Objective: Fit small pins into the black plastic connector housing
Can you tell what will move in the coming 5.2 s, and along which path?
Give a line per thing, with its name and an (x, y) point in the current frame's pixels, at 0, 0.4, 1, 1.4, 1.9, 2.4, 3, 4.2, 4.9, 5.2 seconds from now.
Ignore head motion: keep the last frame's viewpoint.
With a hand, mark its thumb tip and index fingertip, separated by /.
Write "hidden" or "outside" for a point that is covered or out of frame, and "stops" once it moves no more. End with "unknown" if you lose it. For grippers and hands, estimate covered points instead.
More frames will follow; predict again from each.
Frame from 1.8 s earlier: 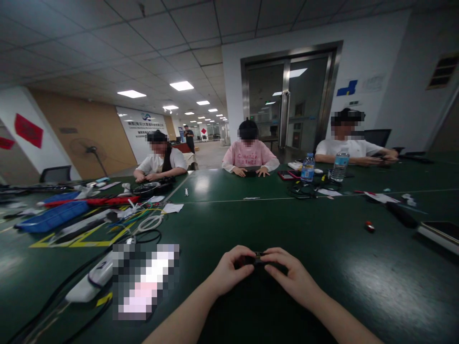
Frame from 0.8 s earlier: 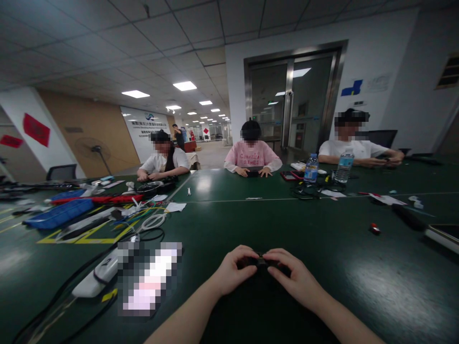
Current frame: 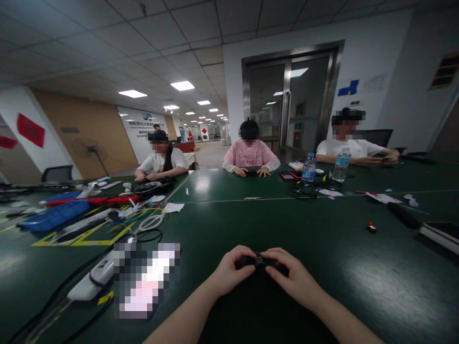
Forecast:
left hand: (254, 270)/(256, 259) (255, 272)/(255, 252) (257, 275)/(257, 258) (256, 278)/(258, 257) stops
right hand: (267, 268)/(259, 257) (266, 269)/(259, 259) (267, 272)/(258, 262) (268, 275)/(262, 270) (267, 274)/(260, 266) (267, 275)/(261, 267) (267, 276)/(261, 266) (267, 277)/(261, 268) (267, 275)/(260, 267) (273, 261)/(269, 253)

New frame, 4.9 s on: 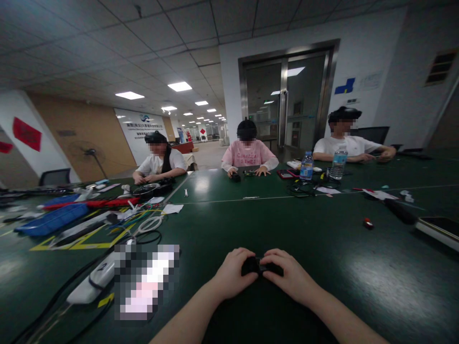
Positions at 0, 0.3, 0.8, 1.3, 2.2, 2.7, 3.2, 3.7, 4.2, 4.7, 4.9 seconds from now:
black plastic connector housing: (255, 267) (256, 262) (253, 262) (252, 255) (254, 255) (256, 258) (254, 260) (253, 261) (257, 263) stops
small metal pin insert: hidden (268, 255) (285, 238) (295, 231) (290, 233) (278, 242) (260, 257) (258, 257) hidden hidden hidden
left hand: (256, 278)/(257, 259) (256, 278)/(257, 260) (254, 275)/(255, 257) (251, 268)/(251, 248) (253, 271)/(253, 249) (255, 275)/(256, 252) stops
right hand: (266, 274)/(259, 265) (272, 259)/(268, 251) (287, 243)/(284, 234) (297, 236)/(295, 227) (293, 238)/(290, 228) (280, 249)/(277, 238) (266, 269)/(260, 261) (265, 269)/(258, 261) (267, 273)/(259, 254) stops

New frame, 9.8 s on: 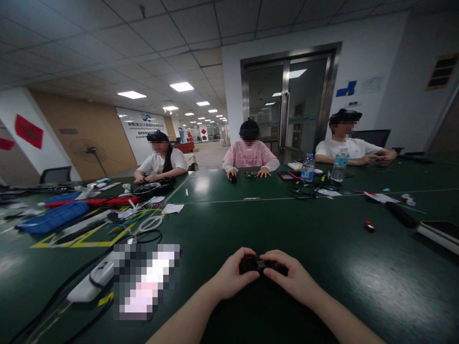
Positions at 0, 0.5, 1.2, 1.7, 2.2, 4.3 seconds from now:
black plastic connector housing: (257, 265) (257, 266) (257, 266) (259, 266) (258, 266) (268, 257)
left hand: (257, 277)/(257, 257) (258, 279)/(258, 255) (258, 280)/(258, 258) (257, 278)/(259, 258) (258, 279)/(260, 258) (283, 292)/(285, 283)
right hand: (265, 270)/(259, 259) (266, 273)/(259, 264) (266, 274)/(259, 265) (266, 273)/(260, 262) (266, 272)/(259, 260) (268, 268)/(261, 249)

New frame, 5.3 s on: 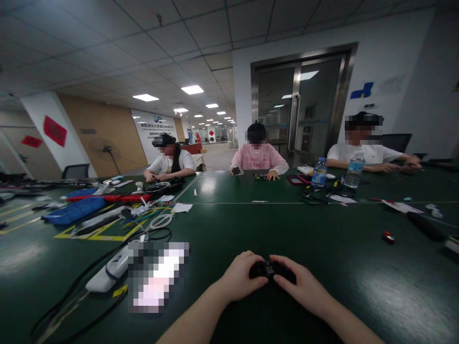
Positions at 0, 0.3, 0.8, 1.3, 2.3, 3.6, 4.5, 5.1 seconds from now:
right hand: (276, 277)/(269, 257) (274, 280)/(266, 265) (274, 282)/(266, 266) (275, 282)/(267, 270) (275, 283)/(268, 273) (276, 285)/(268, 272) stops

